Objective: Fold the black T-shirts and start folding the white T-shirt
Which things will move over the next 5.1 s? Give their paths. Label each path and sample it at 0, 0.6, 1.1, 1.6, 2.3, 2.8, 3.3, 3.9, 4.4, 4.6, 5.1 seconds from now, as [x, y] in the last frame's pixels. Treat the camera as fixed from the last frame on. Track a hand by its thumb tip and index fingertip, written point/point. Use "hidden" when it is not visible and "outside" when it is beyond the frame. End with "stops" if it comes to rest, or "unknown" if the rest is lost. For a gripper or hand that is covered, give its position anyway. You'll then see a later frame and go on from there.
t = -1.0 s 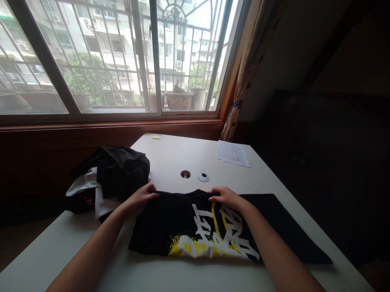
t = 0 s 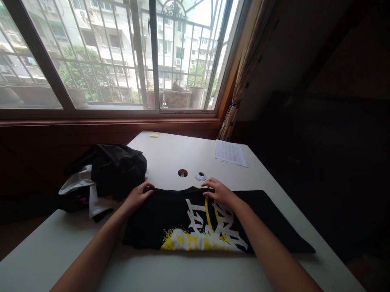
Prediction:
left hand: [154, 191]/[155, 189] [152, 190]/[152, 189] [149, 189]/[151, 185] [172, 198]/[177, 193] [194, 194]/[192, 187] [204, 222]/[209, 208] [179, 231]/[184, 209] [213, 213]/[214, 197] [198, 200]/[197, 186] [180, 196]/[180, 183] [155, 193]/[154, 181]
right hand: [204, 194]/[201, 188] [193, 190]/[193, 191] [190, 190]/[191, 188] [226, 194]/[228, 192] [269, 200]/[270, 201] [252, 210]/[249, 198] [259, 225]/[255, 207] [216, 207]/[213, 193] [248, 195]/[249, 186] [262, 198]/[263, 190] [283, 210]/[282, 204]

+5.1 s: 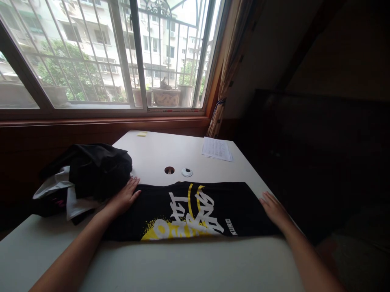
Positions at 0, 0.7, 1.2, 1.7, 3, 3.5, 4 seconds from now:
black T-shirt with white and yellow print: [192, 211] [191, 212] [192, 211] [192, 210] [191, 210] [198, 213] [202, 214]
left hand: [140, 191]/[140, 179] [139, 190]/[139, 179] [159, 197]/[166, 187] [174, 204]/[176, 187] [134, 192]/[136, 181] [135, 195]/[140, 187] [135, 196]/[141, 189]
right hand: [262, 199]/[261, 194] [264, 213]/[269, 216] [240, 199]/[235, 192] [208, 196]/[207, 184] [262, 211]/[266, 208] [277, 214]/[282, 214] [262, 186]/[270, 187]

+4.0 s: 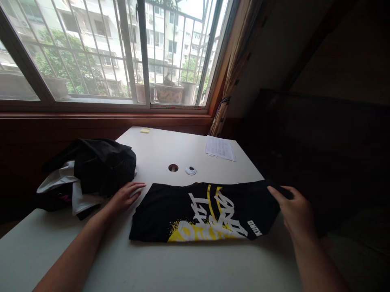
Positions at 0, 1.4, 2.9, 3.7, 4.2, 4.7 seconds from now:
black T-shirt with white and yellow print: [207, 213] [196, 214] [205, 219] [201, 222] [198, 226] [197, 228]
left hand: [141, 192]/[147, 186] [160, 209]/[170, 202] [163, 219]/[172, 209] [161, 213]/[169, 206] [165, 207]/[173, 199] [167, 200]/[170, 193]
right hand: [269, 186]/[277, 187] [251, 237]/[242, 231] [202, 233]/[194, 210] [175, 266]/[166, 237] [222, 230]/[221, 208] [219, 244]/[220, 219]

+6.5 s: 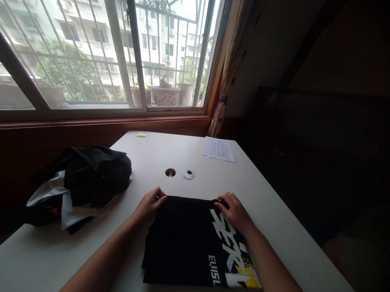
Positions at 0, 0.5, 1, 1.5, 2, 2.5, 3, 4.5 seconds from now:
black T-shirt with white and yellow print: [195, 240] [194, 238] [193, 239] [192, 234] [191, 231] [187, 229] stops
left hand: [167, 197]/[164, 199] [165, 193]/[163, 197] [165, 194]/[164, 197] [163, 190]/[161, 194] [161, 189]/[159, 193] [159, 188]/[161, 183] [171, 206]/[175, 192] [158, 193]/[159, 185]
right hand: [218, 203]/[218, 203] [221, 201]/[220, 203] [219, 202]/[219, 204] [216, 201]/[217, 202] [222, 199]/[218, 195] [216, 204]/[212, 200] [193, 231]/[186, 208] [152, 278]/[156, 249]

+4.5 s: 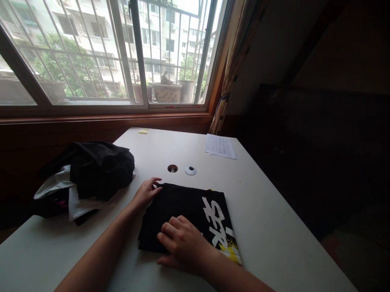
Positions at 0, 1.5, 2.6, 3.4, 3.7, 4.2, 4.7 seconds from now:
black T-shirt with white and yellow print: [190, 222] [186, 221] [186, 220] [184, 219] [183, 220] [181, 221] [195, 209]
left hand: [161, 187]/[162, 180] [180, 207]/[183, 190] [165, 193]/[170, 183] [152, 185]/[152, 176] [149, 184]/[152, 176] stops
right hand: [158, 266]/[160, 240] [202, 215]/[200, 196] [222, 201]/[217, 193] [219, 207]/[212, 200] [217, 215]/[204, 208] [175, 236]/[165, 214] [178, 204]/[178, 189]

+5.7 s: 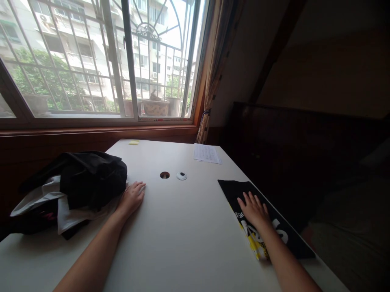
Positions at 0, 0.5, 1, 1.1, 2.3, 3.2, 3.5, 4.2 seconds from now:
right hand: [239, 198]/[245, 193] [232, 208]/[233, 197] [230, 214]/[228, 201] [231, 214]/[228, 201] [227, 219]/[226, 203] [267, 206]/[268, 200] [268, 205]/[268, 199] unknown

